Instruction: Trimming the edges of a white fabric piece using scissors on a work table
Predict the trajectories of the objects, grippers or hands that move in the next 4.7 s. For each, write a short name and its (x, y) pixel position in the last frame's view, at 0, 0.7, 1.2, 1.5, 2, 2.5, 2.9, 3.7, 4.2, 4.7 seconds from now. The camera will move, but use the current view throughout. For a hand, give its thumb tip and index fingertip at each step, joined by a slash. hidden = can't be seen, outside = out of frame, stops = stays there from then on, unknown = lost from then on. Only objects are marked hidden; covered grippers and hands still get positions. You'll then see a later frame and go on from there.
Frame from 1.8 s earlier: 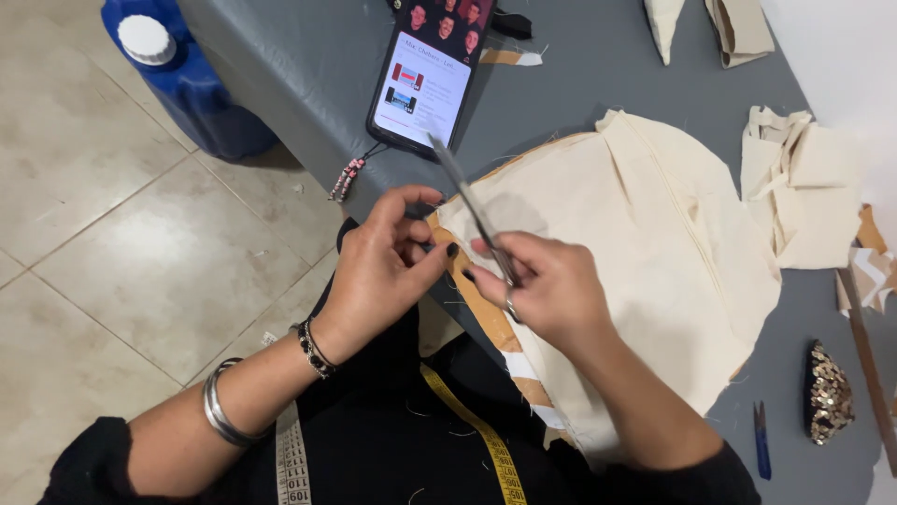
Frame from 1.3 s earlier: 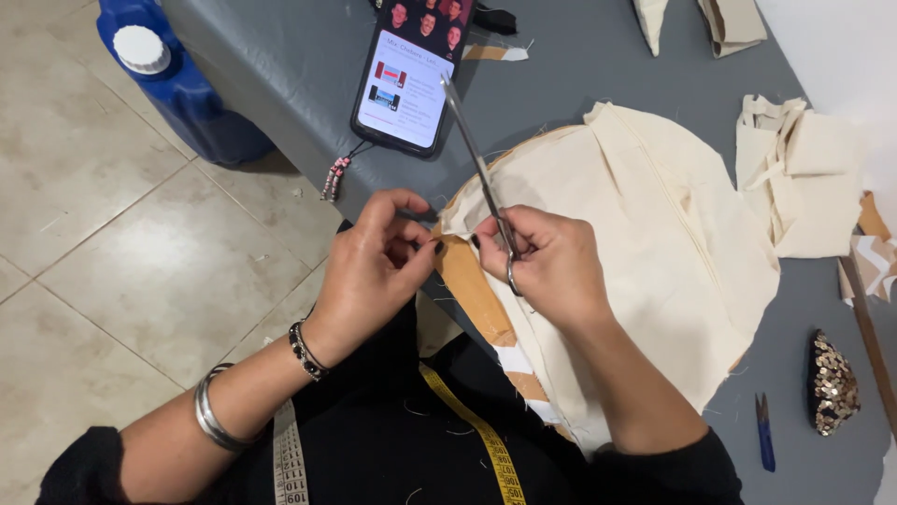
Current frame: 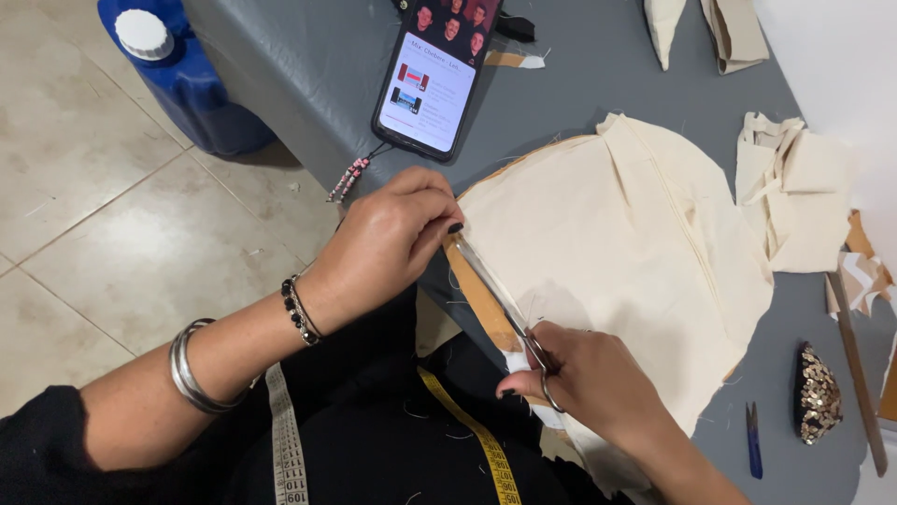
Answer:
silver metal scissors: (519, 330) (516, 313) (518, 307) (522, 305) (514, 291) (526, 310) (457, 176) (489, 163) (491, 317) (494, 303)
white fabric piece with orange lining: (619, 267) (615, 263) (610, 256) (607, 254) (608, 256) (609, 259) (629, 274) (640, 272) (623, 259) (618, 255)
left hand: (450, 218)/(449, 226) (446, 235)/(442, 187) (443, 229)/(438, 197) (443, 233)/(437, 196) (430, 226)/(428, 190) (431, 226)/(426, 190) (432, 222)/(419, 186) (439, 218)/(419, 185) (430, 215)/(409, 189) (432, 212)/(409, 191)
right hand: (500, 385)/(558, 369) (503, 359)/(551, 348) (508, 388)/(572, 343) (514, 378)/(573, 348) (502, 347)/(555, 324) (544, 402)/(558, 376) (454, 229)/(465, 224) (463, 220)/(475, 219) (477, 391)/(527, 353) (477, 375)/(534, 344)

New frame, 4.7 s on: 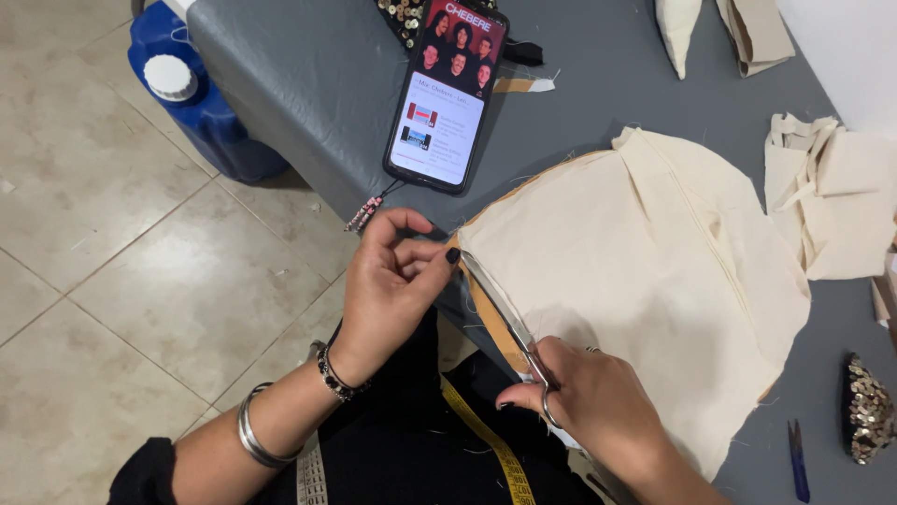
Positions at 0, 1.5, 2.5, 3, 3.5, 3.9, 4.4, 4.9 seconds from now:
silver metal scissors: (517, 332) (524, 333) (501, 194) (509, 194) (508, 191) (565, 368) (527, 331) (528, 329)
white fabric piece with orange lining: (642, 292) (646, 295) (677, 297) (690, 303) (689, 306) (671, 309) (652, 309) (642, 306)
left hand: (450, 253)/(427, 232) (452, 263)/(433, 238) (451, 259)/(425, 232) (449, 259)/(421, 237) (462, 254)/(439, 229) (460, 248)/(448, 235) (448, 250)/(441, 235) (444, 252)/(435, 235)
right hand: (502, 407)/(560, 375) (513, 404)/(575, 384) (489, 250)/(498, 251) (495, 245)/(500, 243) (494, 241)/(502, 240) (520, 440)/(566, 373) (509, 405)/(578, 379) (510, 397)/(578, 374)

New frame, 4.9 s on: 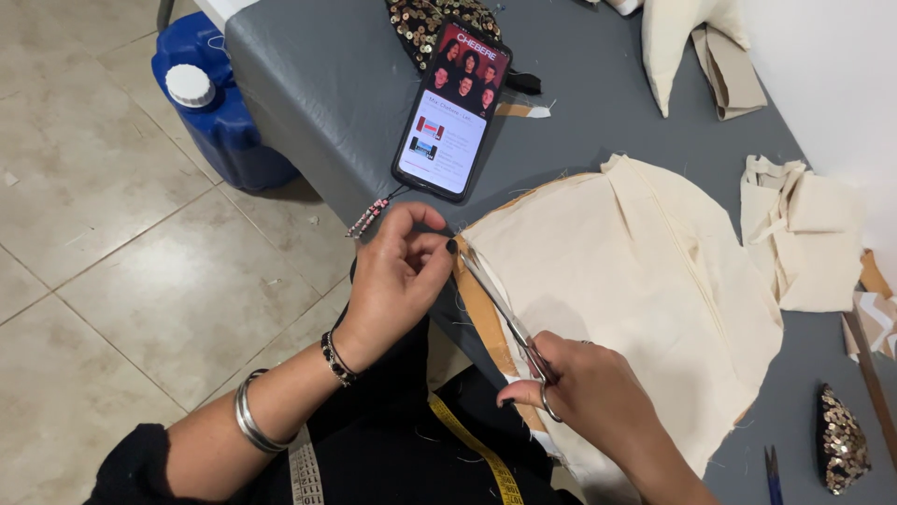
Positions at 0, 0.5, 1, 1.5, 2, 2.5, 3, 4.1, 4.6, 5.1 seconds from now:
silver metal scissors: (519, 331) (513, 318) (510, 231) (506, 196) (660, 311) (778, 465) (789, 475) (774, 465) stops
white fabric piece with orange lining: (625, 303) (625, 302) (640, 308) (660, 304) (655, 335) (670, 333) (685, 361) (678, 370) (556, 326) (731, 478)
left hand: (445, 247)/(438, 230) (444, 250)/(438, 231) (448, 252)/(432, 223) (448, 248)/(432, 221) (471, 246)/(452, 232) (562, 415)/(607, 396) (595, 423)/(606, 411) (558, 453)/(598, 432) (381, 327)/(389, 320) (588, 365)/(588, 287)
right hand: (498, 396)/(565, 375) (497, 377)/(556, 358) (488, 293)/(504, 257) (501, 244)/(506, 239) (686, 386)/(680, 346) outside/(802, 503) outside outside (759, 364)/(772, 362) outside

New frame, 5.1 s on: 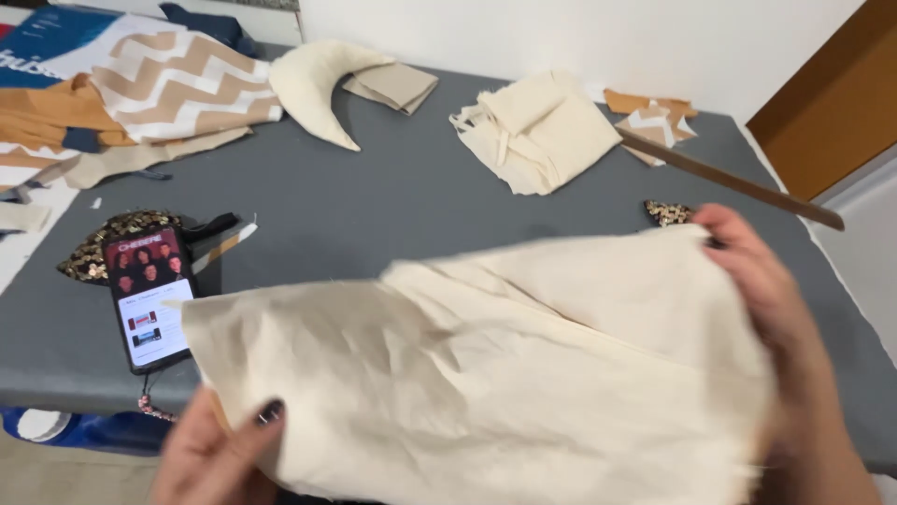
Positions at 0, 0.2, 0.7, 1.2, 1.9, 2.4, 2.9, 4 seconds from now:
white fabric piece with orange lining: (491, 376) (468, 317) (466, 210) (443, 207) (416, 203) (427, 182) (451, 174) (437, 199)
left hand: (284, 405)/(271, 345) (317, 220)/(333, 203) unknown
right hand: (687, 248)/(687, 222) (742, 191)/(730, 172) (535, 381)/(510, 365) (561, 325)/(548, 309) (548, 210)/(545, 208) (544, 224)/(553, 198) (545, 213)/(554, 199) (544, 225)/(532, 221)

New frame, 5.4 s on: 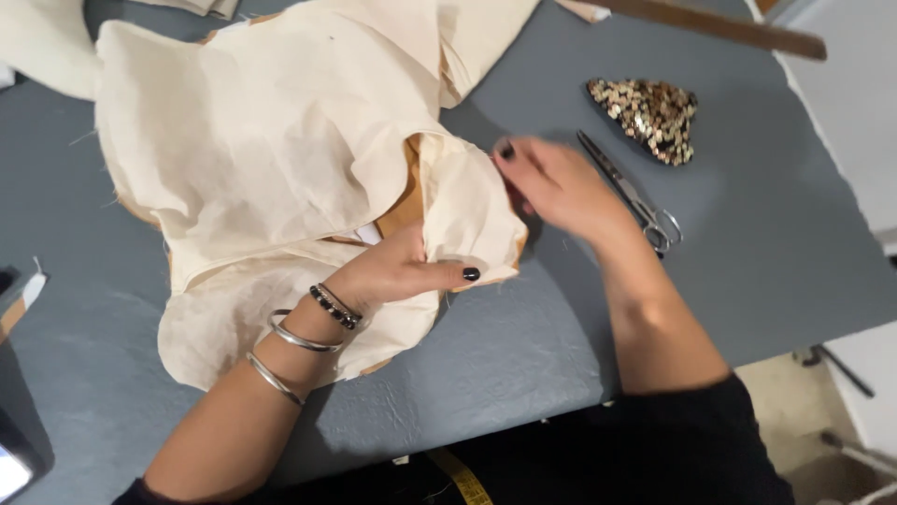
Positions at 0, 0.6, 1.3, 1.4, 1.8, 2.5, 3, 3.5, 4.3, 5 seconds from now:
white fabric piece with orange lining: (301, 175) (323, 212) (296, 320) (298, 319) (304, 319) (248, 326) (210, 332) (221, 333) (257, 325) (293, 329)
left hand: (471, 268)/(488, 238) (329, 449)/(329, 404) outside/(176, 495) (177, 501)/(189, 485) outside outside/(172, 498) (128, 484)/(140, 502) (134, 466)/outside outside outside
right hand: (497, 161)/(493, 158) (581, 248)/(593, 218) (569, 386)/(570, 364) (564, 390)/(565, 360) (594, 362)/(605, 342) outside/(231, 479) (241, 474)/(236, 464) outside outside/(170, 456) (446, 459)/(436, 375)

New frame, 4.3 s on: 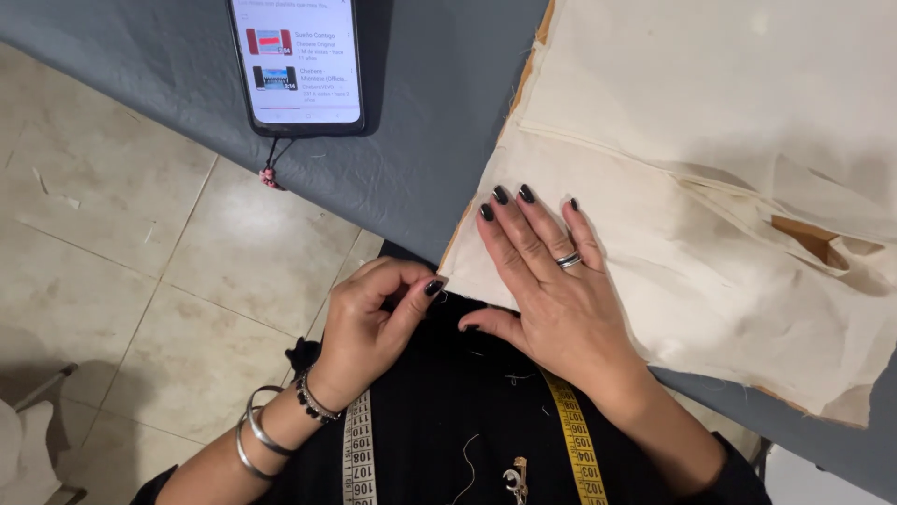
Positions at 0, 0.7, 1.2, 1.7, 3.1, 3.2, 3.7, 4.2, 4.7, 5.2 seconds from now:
white fabric piece with orange lining: (694, 175) (627, 184) (638, 172) (701, 197) (736, 154) (755, 155) (737, 140) (705, 136) (701, 176) (671, 178)
left hand: (433, 285)/(431, 290) (381, 213)/(381, 244) (532, 226)/(543, 192) (688, 199)/(687, 191) (669, 127)/(668, 121) (678, 149)/(701, 134) (667, 292)/(725, 193) (584, 187)/(567, 94) (697, 285)/(707, 273) (648, 344)/(658, 331)
right hand: (455, 318)/(480, 216) (632, 388)/(703, 327) (712, 416)/(714, 423) (743, 420)/(741, 422) (801, 236)/(800, 227) (857, 233)/(843, 204) (848, 197)/(827, 197) (868, 259)/(857, 207) (708, 391)/(734, 358) (680, 385)/(708, 367)

